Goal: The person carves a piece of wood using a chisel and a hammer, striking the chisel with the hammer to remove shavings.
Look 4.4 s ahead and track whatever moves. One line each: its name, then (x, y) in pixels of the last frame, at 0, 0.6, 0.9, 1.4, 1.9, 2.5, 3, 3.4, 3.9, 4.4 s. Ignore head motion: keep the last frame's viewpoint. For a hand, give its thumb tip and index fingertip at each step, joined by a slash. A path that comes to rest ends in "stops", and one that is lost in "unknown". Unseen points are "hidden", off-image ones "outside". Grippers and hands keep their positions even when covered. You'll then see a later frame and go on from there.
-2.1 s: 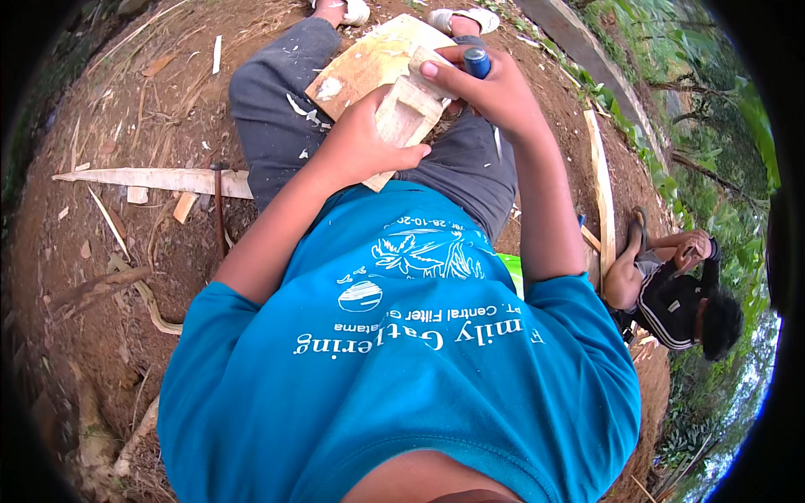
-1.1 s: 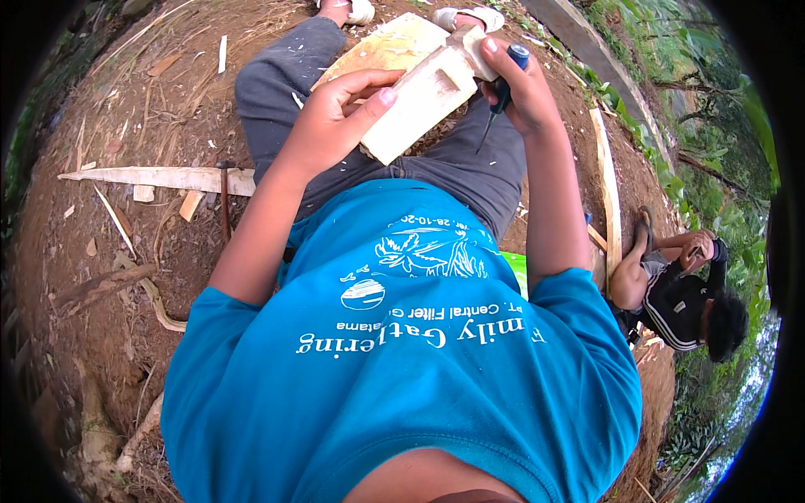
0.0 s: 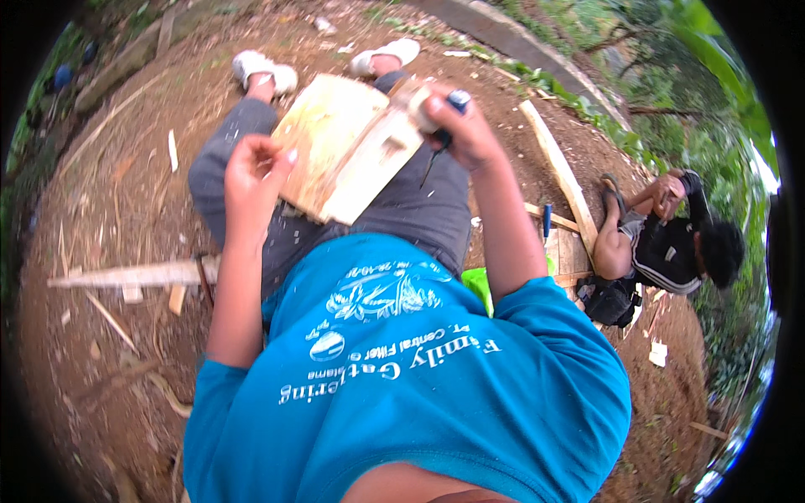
carved wooden block: (381, 153) (401, 157) (399, 173) (419, 148) (359, 152) (329, 202) (311, 167) (327, 149) stops
blue-handled chisel: (443, 136) (436, 136) (433, 131) (461, 122) (420, 133) (402, 146) (412, 130) (450, 119) (378, 87) (349, 90)
left hand: (290, 153)/(281, 146) (335, 160)/(337, 153) (334, 171)/(333, 167) (314, 158)/(324, 158) (341, 165)/(333, 136) (363, 202)/(324, 147) (343, 181)/(309, 134) (331, 176)/(325, 137) (339, 168)/(312, 130) (339, 167)/(312, 137)
right hand: (428, 102)/(405, 97) (405, 115)/(385, 98) (401, 123)/(377, 104) (438, 99)/(410, 87) (380, 105)/(371, 98) (349, 136)/(355, 133) (365, 113)/(361, 106) (476, 47)/(465, 54) (393, 0)/(389, 32) (338, 1)/(345, 36)

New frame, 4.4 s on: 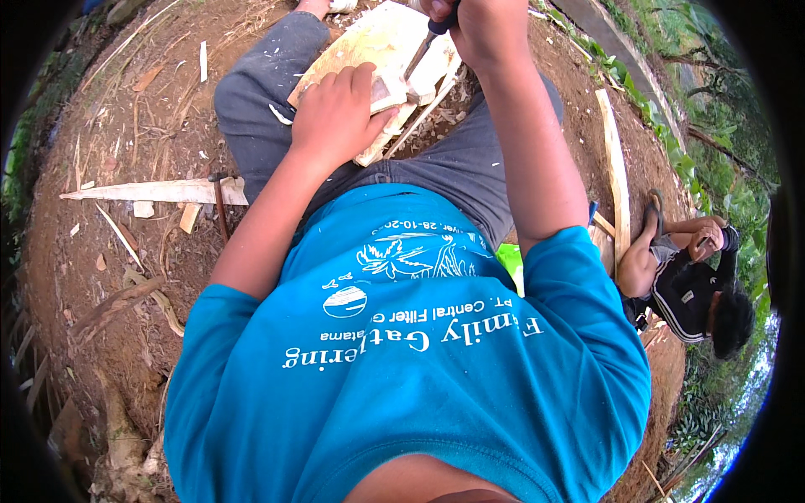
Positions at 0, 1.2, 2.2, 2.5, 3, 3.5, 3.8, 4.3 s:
carved wooden block: (387, 92) (368, 99) (340, 111) (325, 122) (308, 93) (352, 111) (377, 137) (391, 162)
blue-handled chisel: (435, 30) (421, 38) (497, 69) (511, 84) (479, 93) (395, 14) (397, 43) (413, 45)
left hand: (393, 108)/(368, 68) (334, 34)/(333, 52) (346, 137)/(323, 100) (357, 133)/(334, 81) (271, 48)/(298, 18) (327, 37)/(351, 19) (358, 56)/(386, 43) (367, 77)/(407, 70)
right hand: outside outside (578, 32)/(565, 61) (612, 56)/(584, 78) (589, 74)/(543, 71) outside outside outside

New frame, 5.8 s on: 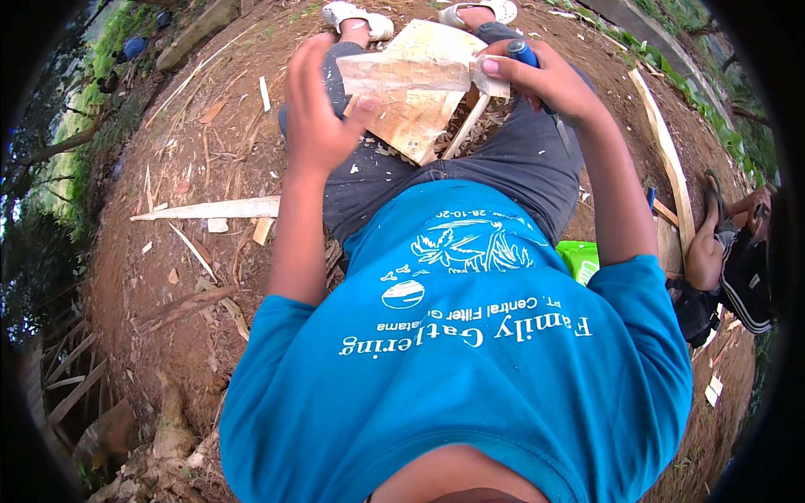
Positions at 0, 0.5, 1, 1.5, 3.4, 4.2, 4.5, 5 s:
carved wooden block: (421, 72) (431, 100) (400, 111) (408, 112) (482, 146) stops
blue-handled chisel: (538, 86) (548, 109) (553, 105) (512, 71) (518, 141) stops
left hand: (386, 93)/(331, 36) (413, 136)/(373, 78) (383, 123)/(357, 84) (394, 62)/(404, 57) unknown
right hand: (486, 66)/(483, 60) (495, 48)/(503, 93) (501, 79)/(511, 94) (553, 47)/(531, 50) (511, 147)/(510, 157) stops

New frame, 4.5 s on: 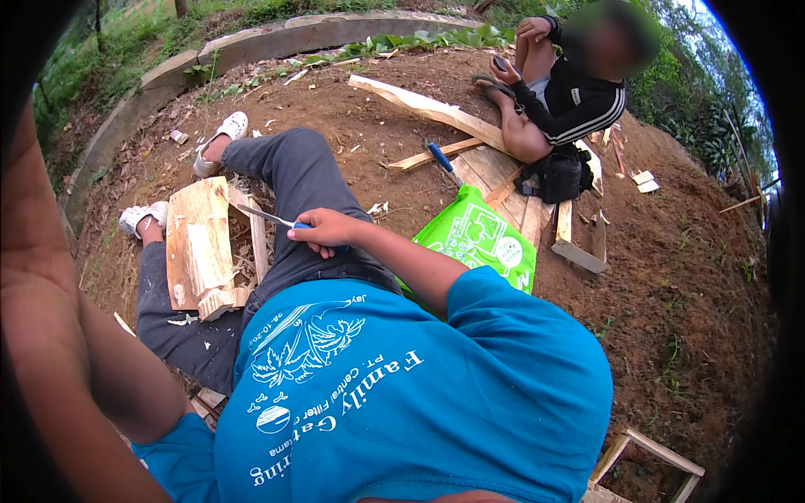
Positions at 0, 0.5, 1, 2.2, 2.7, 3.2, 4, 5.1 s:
carved wooden block: (208, 267) (208, 267) (208, 267) (208, 267) (208, 262) (202, 270) (208, 263) (190, 287)
blue-handled chisel: (292, 225) (294, 224) (299, 227) (306, 230) (292, 215) (287, 218) (294, 185) (178, 207)
right hand: (289, 234)/(298, 241) (290, 234)/(299, 241) (295, 238)/(303, 245) (299, 240)/(306, 245) (296, 229)/(288, 218) (301, 228)/(289, 211) (307, 181)/(304, 169) (112, 170)/(130, 174)

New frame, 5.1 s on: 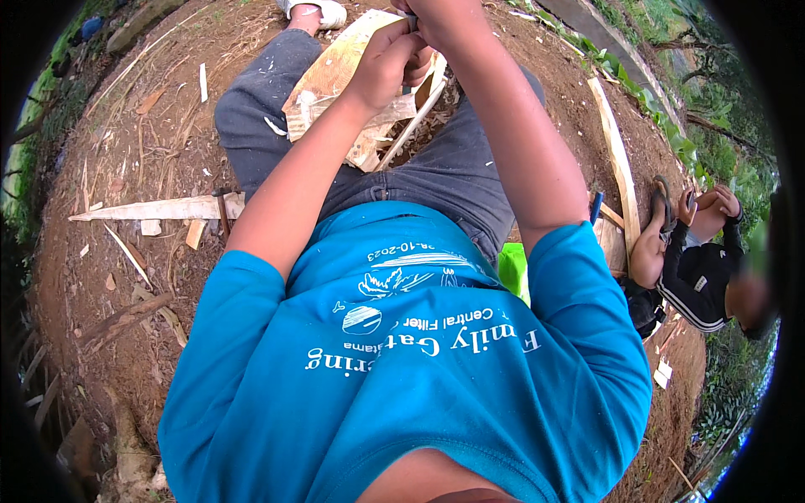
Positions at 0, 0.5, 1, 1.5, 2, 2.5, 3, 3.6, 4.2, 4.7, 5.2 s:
carved wooden block: (340, 113) (340, 113) (340, 113) (374, 105) (364, 104) (350, 106) stops
blue-handled chisel: (411, 31) (414, 38) (416, 50) (417, 37) (400, 35) hidden hidden hidden outside (379, 3) outside
left hand: (420, 38)/(422, 51) (414, 40)/(421, 52) (412, 48)/(423, 59) (401, 103)/(388, 55) (407, 73)/(402, 43) (405, 33)/(397, 58) (406, 30)/(398, 64) (410, 33)/(396, 60) (380, 7)/(401, 15) outside/(399, 19) (378, 9)/(398, 18)
right hand: outside outside outside outside outside outside outside outside outside (580, 194)/(573, 193) (531, 157)/(523, 152)

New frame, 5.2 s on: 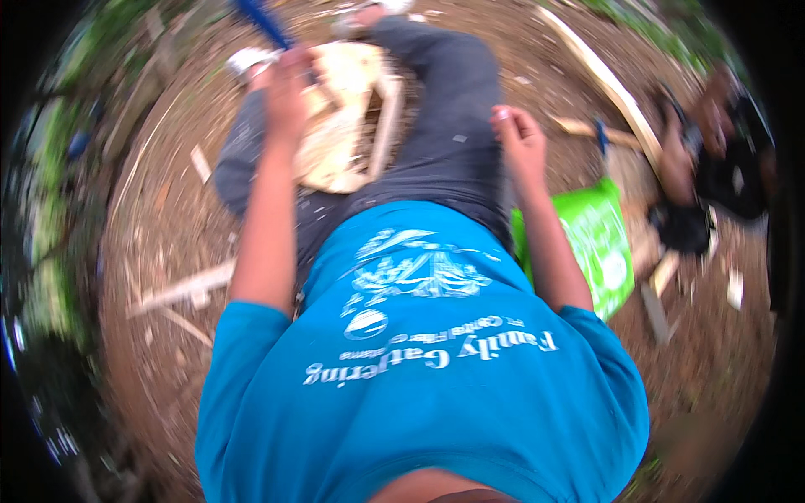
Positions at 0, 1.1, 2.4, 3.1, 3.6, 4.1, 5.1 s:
blue-handled chisel: (279, 38) (315, 43) (295, 37) (309, 44) (298, 45) (298, 45) (305, 66)
dark-handled hammer: hidden (258, 275) (276, 79) (522, 3) outside outside outside
left hand: (284, 57)/(310, 52) (277, 274)/(268, 277) (321, 33)/(322, 24) (329, 34)/(329, 39) (315, 29)/(316, 42) (312, 30)/(314, 41) (313, 49)/(317, 59)
right hand: (498, 114)/(491, 112) outside outside outside outside outside outside

